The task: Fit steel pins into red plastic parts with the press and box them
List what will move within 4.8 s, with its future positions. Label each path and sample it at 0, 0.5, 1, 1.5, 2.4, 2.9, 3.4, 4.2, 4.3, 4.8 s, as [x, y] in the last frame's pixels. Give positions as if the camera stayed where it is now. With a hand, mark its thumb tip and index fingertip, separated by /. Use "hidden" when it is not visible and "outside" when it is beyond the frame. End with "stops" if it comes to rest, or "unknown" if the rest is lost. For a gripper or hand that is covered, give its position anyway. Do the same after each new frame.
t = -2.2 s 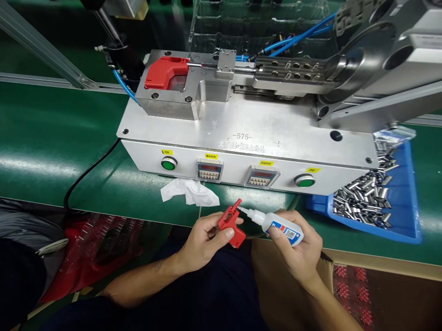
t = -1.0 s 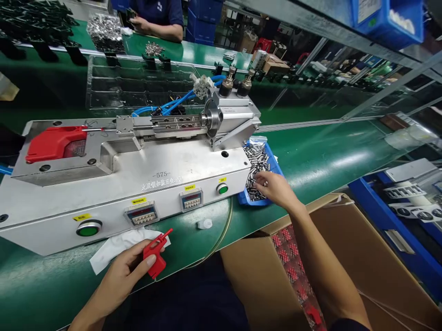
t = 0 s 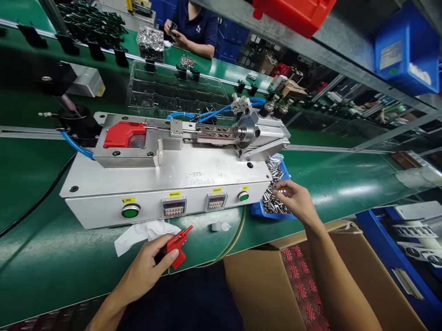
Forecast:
red plastic part: [177, 247] [177, 247] [178, 247] [176, 238] [175, 238] [175, 238] [178, 237] [144, 246] [129, 246] [129, 116]
red plastic part: [123, 133] [123, 133] [123, 133] [123, 133] [123, 133] [123, 133] [107, 107] [210, 159] stops
steel pin: [281, 191] [281, 191] [270, 181] [223, 150] [147, 118] [143, 117] hidden hidden hidden hidden
left hand: [177, 246]/[182, 240] [177, 246]/[182, 241] [177, 246]/[183, 240] [176, 241]/[176, 245] [174, 242]/[167, 250] [175, 241]/[168, 248] [176, 243]/[173, 246] [150, 244]/[159, 230] [141, 241]/[147, 226] [119, 123]/[123, 104]
right hand: [270, 187]/[271, 189] [281, 194]/[280, 185] [265, 179]/[275, 183] [227, 153]/[224, 147] [157, 121]/[148, 119] [153, 126]/[145, 125] [125, 104]/[114, 107] [220, 161]/[215, 157] [224, 165]/[218, 155] [252, 192]/[248, 176]

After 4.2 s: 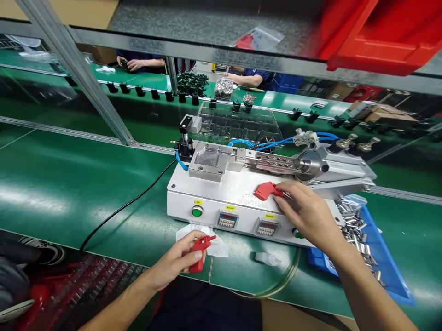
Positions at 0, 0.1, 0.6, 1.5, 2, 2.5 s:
red plastic part: [200, 250] [192, 244] [213, 150] [207, 155] [210, 158] [210, 158]
left hand: [205, 250]/[209, 242] [201, 244]/[203, 233] [206, 154]/[210, 142] [202, 158]/[202, 159] [198, 214]/[199, 211] [200, 210]/[199, 210]
right hand: [278, 195]/[272, 190] [281, 200]/[275, 189] [314, 236]/[310, 217] [299, 226]/[295, 223] [302, 232]/[299, 229] [304, 233]/[303, 232]

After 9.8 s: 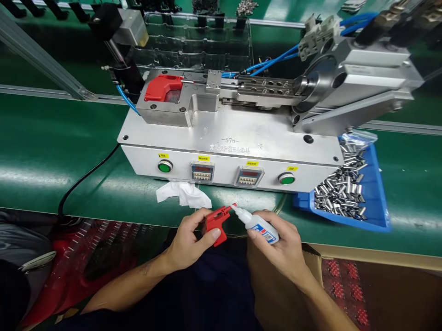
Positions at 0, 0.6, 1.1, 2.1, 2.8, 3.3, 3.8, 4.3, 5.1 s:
red plastic part: [216, 223] [215, 222] [212, 221] [212, 218] [213, 217] [213, 218] [214, 218] [214, 220] [211, 215]
white glue bottle: [260, 226] [261, 231] [263, 229] [256, 225] [253, 223] [252, 223] [252, 223] [251, 223] [257, 213]
left hand: [219, 228]/[216, 226] [217, 227]/[216, 225] [215, 224]/[212, 224] [214, 219]/[211, 219] [214, 221]/[212, 219] [216, 223]/[215, 219] [216, 222]/[215, 219] [216, 223]/[215, 219] [212, 215]/[211, 217]
right hand: [250, 223]/[251, 222] [251, 225]/[254, 227] [251, 223]/[254, 226] [245, 221]/[246, 222] [243, 220]/[244, 220] [242, 220]/[243, 221] [241, 220]/[243, 221] [242, 219]/[243, 220] [250, 214]/[248, 208]

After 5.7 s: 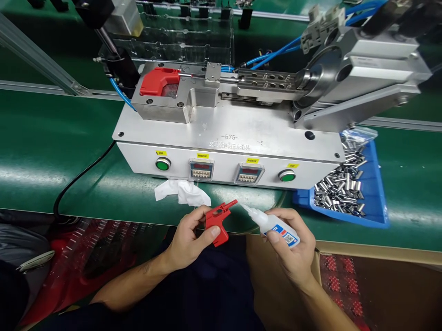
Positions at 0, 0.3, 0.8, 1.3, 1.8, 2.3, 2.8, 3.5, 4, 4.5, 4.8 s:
red plastic part: [159, 80] [159, 80] [159, 80] [159, 80] [159, 80] [159, 80] [159, 80] [159, 80] [159, 80] [159, 80] [168, 79]
red plastic part: [218, 222] [219, 222] [218, 221] [217, 222] [215, 220] [202, 218] [204, 217] [206, 219] [208, 213] stops
white glue bottle: [276, 228] [274, 232] [274, 230] [275, 228] [257, 210] [254, 207] stops
steel pin: hidden hidden hidden hidden hidden hidden hidden [374, 179] [219, 56] [191, 65] hidden
left hand: [220, 224]/[217, 225] [222, 227]/[219, 226] [221, 227]/[219, 224] [221, 227]/[218, 224] [215, 221]/[214, 222] [204, 217]/[204, 211] [205, 219]/[207, 214] [205, 220]/[209, 219] stops
right hand: [268, 224]/[265, 216] [262, 225]/[261, 218] [262, 223]/[261, 217] [263, 223]/[261, 217] [252, 210]/[253, 204] [301, 211]/[294, 202] [329, 192]/[320, 186] [371, 180]/[375, 180] [225, 57]/[223, 57] [194, 61]/[188, 72] [175, 66]/[172, 76]

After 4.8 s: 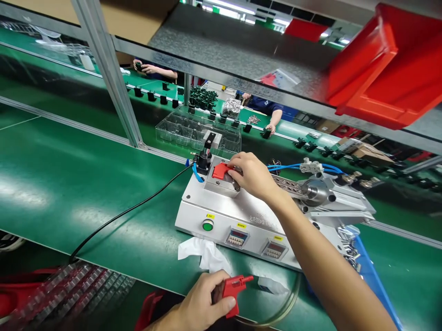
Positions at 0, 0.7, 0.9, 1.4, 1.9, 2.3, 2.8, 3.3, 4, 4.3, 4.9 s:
red plastic part: [221, 171] [262, 208] stops
red plastic part: [232, 292] [216, 263] [215, 263] [236, 260] [229, 179] [234, 170] [233, 171] [234, 169] [206, 267] [214, 278] [223, 287]
white tissue: [204, 254] [204, 254] [204, 254] [204, 254] [204, 254] [204, 254] [204, 254] [204, 254] [216, 267] [238, 308] [251, 311]
left hand: [236, 297]/[227, 298] [218, 266]/[219, 249] [222, 264]/[223, 249] [232, 261]/[241, 249] [224, 182]/[227, 175] [228, 170]/[226, 168] [231, 170]/[225, 169] [229, 168]/[227, 166] [212, 260]/[209, 259] [218, 272]/[217, 268] [228, 281]/[226, 277]
right hand: [230, 168]/[225, 171] [273, 216]/[269, 211] [250, 258]/[244, 241] [242, 259]/[241, 254] [293, 281]/[289, 270] [306, 301]/[296, 293] [302, 292]/[293, 288] [297, 292]/[289, 291] [220, 284]/[217, 293] [237, 283]/[236, 290] [242, 283]/[241, 287]

